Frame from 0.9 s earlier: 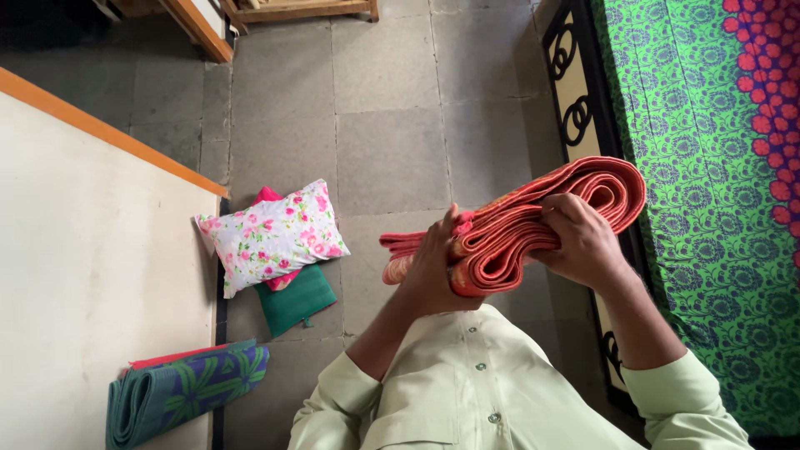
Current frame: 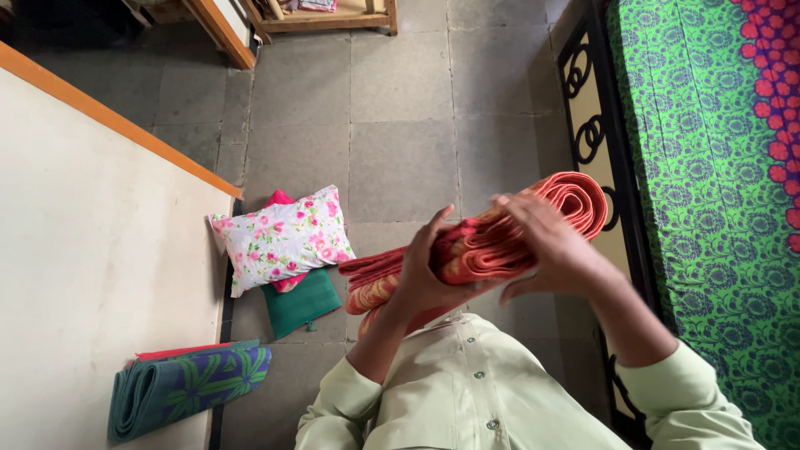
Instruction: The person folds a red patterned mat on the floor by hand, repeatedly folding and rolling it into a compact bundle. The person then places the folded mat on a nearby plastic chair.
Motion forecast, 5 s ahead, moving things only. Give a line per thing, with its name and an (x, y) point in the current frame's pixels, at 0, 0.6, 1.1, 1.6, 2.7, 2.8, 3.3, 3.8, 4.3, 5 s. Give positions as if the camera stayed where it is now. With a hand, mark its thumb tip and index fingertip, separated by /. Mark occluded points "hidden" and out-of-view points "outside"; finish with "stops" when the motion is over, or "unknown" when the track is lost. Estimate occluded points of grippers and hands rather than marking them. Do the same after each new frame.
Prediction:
red patterned mat: (481, 250) (478, 273) (497, 275) (466, 286) (450, 308) (448, 307) (465, 315) (565, 354) outside outside
left hand: (481, 287)/(446, 207) (491, 308)/(454, 236) (438, 259)/(449, 264) (460, 307)/(469, 274) (466, 322)/(459, 306) (464, 320)/(464, 309) (453, 340)/(457, 287) (520, 338)/(542, 309) outside outside
right hand: (504, 297)/(497, 199) (485, 305)/(489, 230) (541, 299)/(532, 234) (569, 284)/(575, 200) (504, 335)/(468, 306) (477, 312)/(470, 280) (478, 339)/(487, 301) (571, 386)/(602, 357) outside outside

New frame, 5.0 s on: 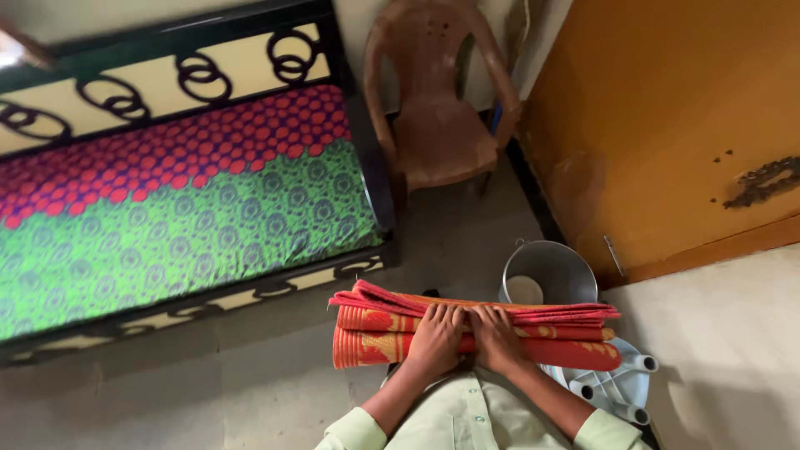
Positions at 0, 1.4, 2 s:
red patterned mat: (472, 331) (474, 54) (457, 57)
left hand: (465, 349)/(459, 308) (425, 71)/(406, 35) (437, 73)/(405, 31)
right hand: (465, 349)/(465, 309) (510, 93)/(514, 65) (490, 79)/(514, 40)

